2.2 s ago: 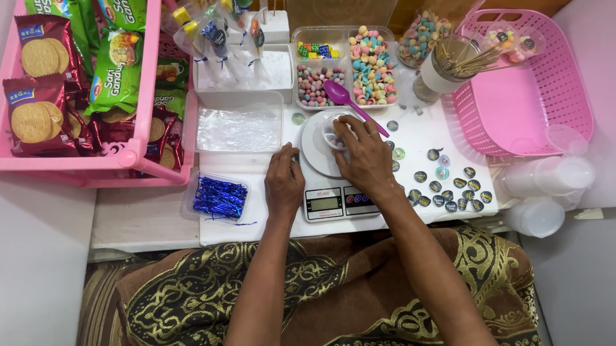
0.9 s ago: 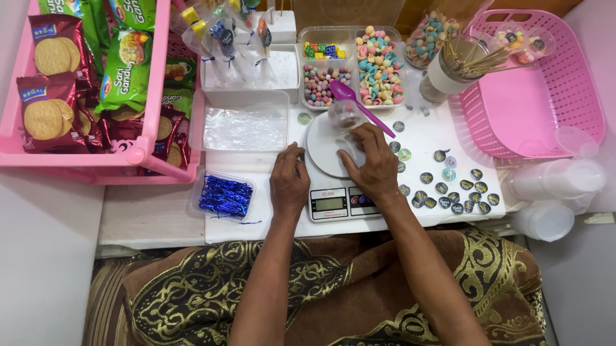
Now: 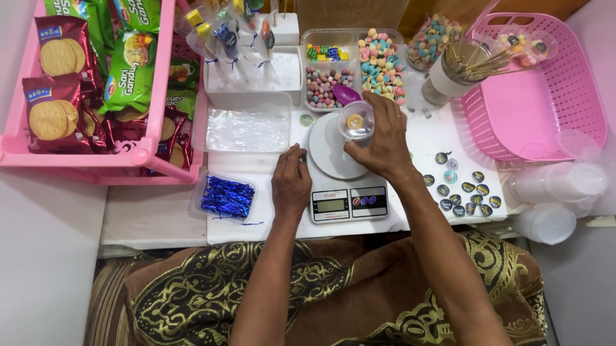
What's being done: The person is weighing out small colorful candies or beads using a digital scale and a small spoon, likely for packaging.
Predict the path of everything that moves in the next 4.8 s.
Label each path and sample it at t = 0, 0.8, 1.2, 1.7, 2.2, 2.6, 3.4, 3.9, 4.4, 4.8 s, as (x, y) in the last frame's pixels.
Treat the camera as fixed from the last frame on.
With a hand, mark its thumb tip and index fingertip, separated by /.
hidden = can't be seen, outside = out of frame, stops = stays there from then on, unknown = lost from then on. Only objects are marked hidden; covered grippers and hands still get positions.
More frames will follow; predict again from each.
clear lidded candy cup with sticker: (356, 122) (448, 118) (573, 58) (493, 80) (495, 85) stops
clear plastic cup with hinged lid: hidden hidden hidden hidden hidden hidden (590, 158) outside outside (495, 151)
right hand: (350, 142)/(363, 93) (426, 157)/(451, 82) (543, 64)/(566, 59) (478, 78)/(507, 84) (531, 75)/(541, 78) (399, 174)/(403, 182) (573, 166)/(600, 160) (596, 141)/outside outside/(615, 154) (568, 138)/(481, 132)

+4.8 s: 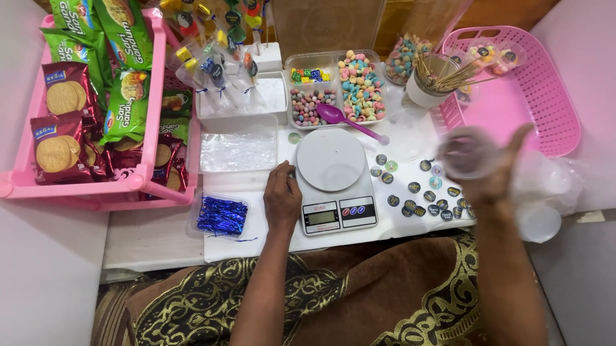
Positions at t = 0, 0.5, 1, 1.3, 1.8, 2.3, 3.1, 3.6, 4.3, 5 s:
clear plastic cup with hinged lid: (468, 154) (317, 159) (313, 163) (307, 172) (320, 171) (324, 153) (322, 156) (320, 154) (331, 154) (331, 154)
left hand: (288, 180)/(292, 169) (290, 174)/(293, 168) (317, 179)/(294, 160) (321, 181)/(292, 160) (329, 187)/(305, 163) (325, 184)/(304, 169) (294, 179)/(293, 166) stops
right hand: (531, 137)/(453, 137) (318, 148)/(321, 148) (327, 148)/(323, 134) (316, 159)/(309, 150) (336, 178)/(340, 155) (349, 169)/(355, 139) (323, 175)/(341, 143) (320, 174)/(329, 151) (335, 169)/(356, 147) (370, 138)/(377, 123)

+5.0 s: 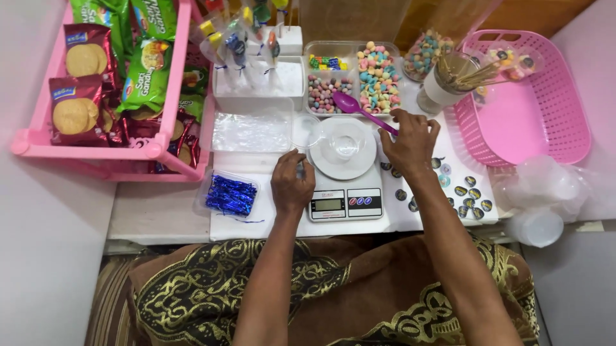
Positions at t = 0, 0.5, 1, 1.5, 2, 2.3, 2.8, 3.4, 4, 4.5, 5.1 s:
purple plastic spoon: (366, 113) (366, 97) (360, 82) (361, 90) (365, 94) (363, 94) (345, 94) (417, 84) (410, 87) (417, 92) (381, 152)
right hand: (383, 131)/(391, 116) (377, 100)/(383, 92) (366, 79)/(357, 77) (378, 89)/(365, 87) (381, 91)/(369, 89) (376, 94)/(364, 92) (362, 92)/(349, 89) (427, 90)/(418, 82) (424, 93)/(419, 84) (436, 101)/(427, 93) (393, 162)/(383, 156)

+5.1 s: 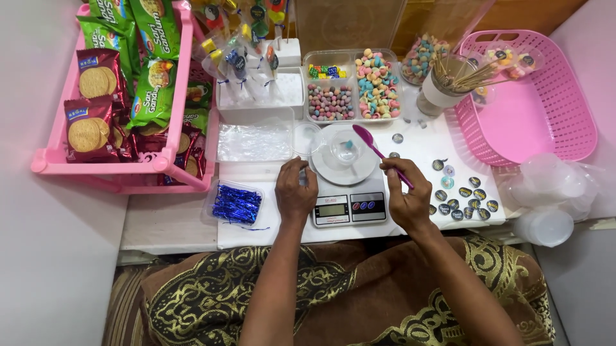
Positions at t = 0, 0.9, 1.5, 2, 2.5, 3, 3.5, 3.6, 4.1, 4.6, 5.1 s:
purple plastic spoon: (381, 156) (410, 111) (409, 106) (411, 108) (415, 106) (412, 108) (394, 139) (386, 148) (410, 125) (409, 112) (409, 110)
small pink candy: hidden hidden hidden hidden (400, 86) (392, 89) (365, 119) (356, 130) (349, 160) stops
right hand: (394, 165)/(383, 160) (415, 123)/(408, 112) (419, 117)/(415, 105) (421, 117)/(419, 107) (425, 119)/(423, 106) (425, 120)/(422, 107) (415, 151)/(404, 138) (406, 160)/(396, 149) (418, 141)/(408, 127) (419, 123)/(411, 112) (423, 119)/(416, 109)

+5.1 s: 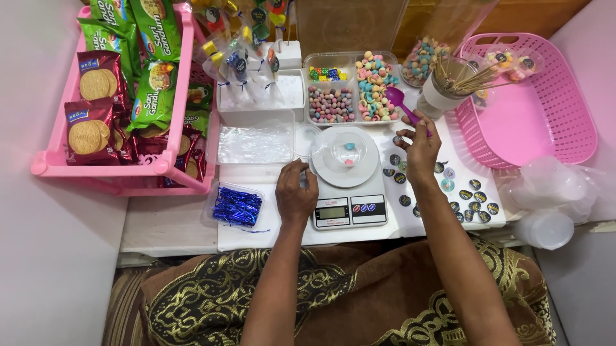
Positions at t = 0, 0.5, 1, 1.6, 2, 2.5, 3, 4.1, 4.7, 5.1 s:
purple plastic spoon: (408, 112) (415, 115) (411, 117) (412, 114) (414, 117) (401, 129) (397, 123) (415, 112) (421, 112) (413, 111)
right hand: (423, 122)/(416, 111) (432, 125)/(424, 115) (423, 126)/(418, 115) (424, 123)/(420, 113) (427, 124)/(422, 114) (423, 136)/(412, 127) (405, 135)/(396, 124) (424, 116)/(416, 109) (435, 119)/(430, 109) (432, 120)/(425, 110)

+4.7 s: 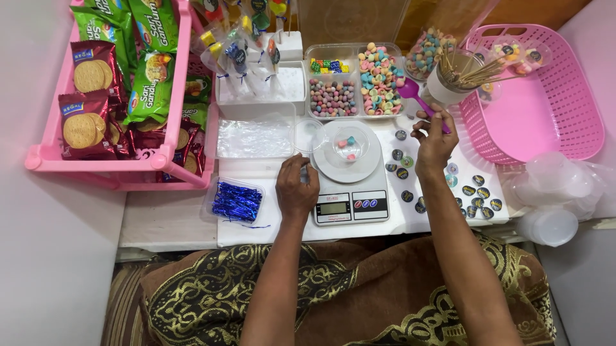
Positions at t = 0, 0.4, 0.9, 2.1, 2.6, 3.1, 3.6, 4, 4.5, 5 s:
purple plastic spoon: (424, 106) (416, 105) (400, 139) (422, 106) (416, 112) (416, 109) (420, 111) (421, 114) (410, 127) (388, 154)
right hand: (438, 114)/(433, 104) (435, 114)/(428, 104) (420, 143)/(408, 139) (434, 115)/(424, 108) (428, 118)/(421, 111) (429, 117)/(423, 109) (433, 118)/(427, 110) (434, 120)/(428, 113) (432, 131)/(421, 128) (402, 158)/(391, 162)

